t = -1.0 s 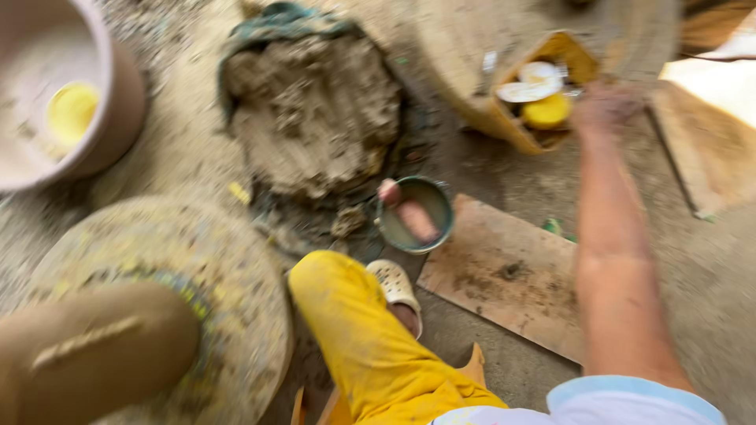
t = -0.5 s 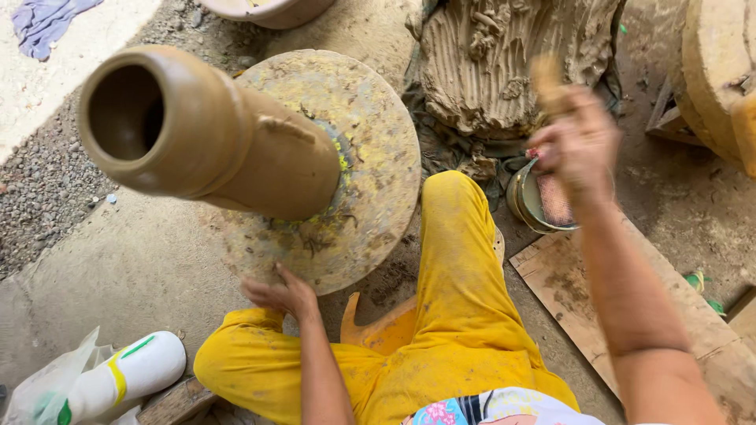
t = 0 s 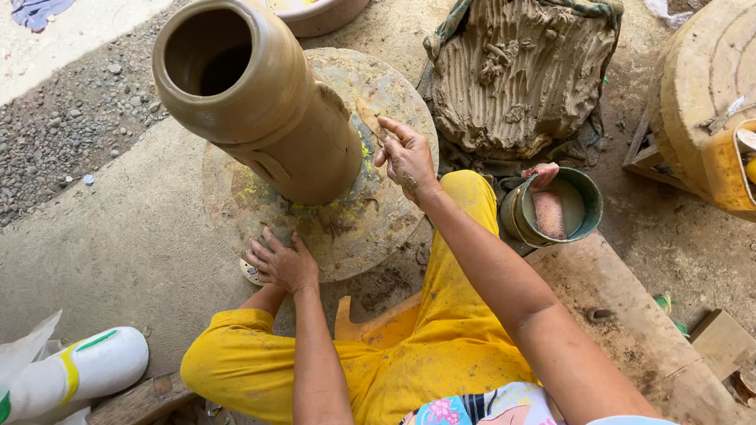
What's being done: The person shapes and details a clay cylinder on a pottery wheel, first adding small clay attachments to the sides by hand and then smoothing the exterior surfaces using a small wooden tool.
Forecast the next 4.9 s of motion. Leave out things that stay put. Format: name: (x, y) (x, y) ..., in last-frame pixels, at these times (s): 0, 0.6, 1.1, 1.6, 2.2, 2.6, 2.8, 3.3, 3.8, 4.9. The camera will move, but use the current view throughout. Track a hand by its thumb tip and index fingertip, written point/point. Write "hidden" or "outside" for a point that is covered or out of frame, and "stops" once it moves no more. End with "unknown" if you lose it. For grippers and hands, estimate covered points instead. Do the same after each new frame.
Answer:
small wooden shaping tool: (370, 120) (364, 121) (360, 124) (376, 128) (360, 130) (360, 129) (363, 128) (363, 126) (353, 124) (609, 148)
right hand: (387, 140)/(380, 119) (381, 137)/(374, 119) (377, 139)/(369, 121) (391, 145)/(385, 125) (379, 145)/(370, 129) (379, 145)/(370, 128) (379, 145)/(373, 127) (380, 143)/(373, 124) (370, 139)/(363, 120) (618, 171)/(623, 149)

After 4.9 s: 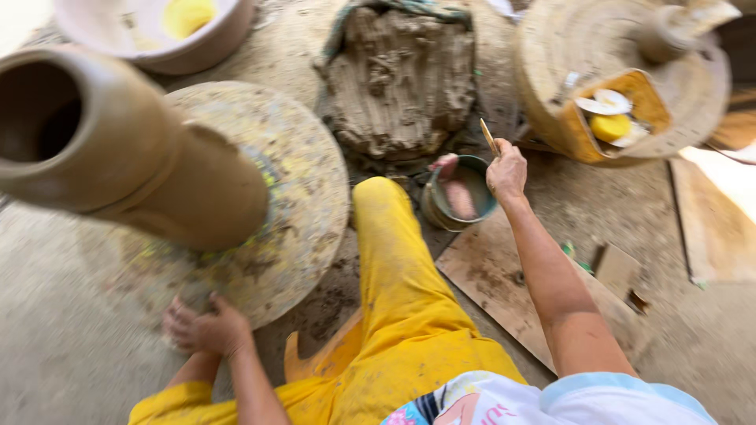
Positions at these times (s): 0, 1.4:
tall clay cylinder vase: (130, 153) (163, 157)
left hand: (215, 294)/(172, 299) (216, 296)/(167, 342)
right hand: (501, 155)/(500, 136) (255, 201)/(242, 173)

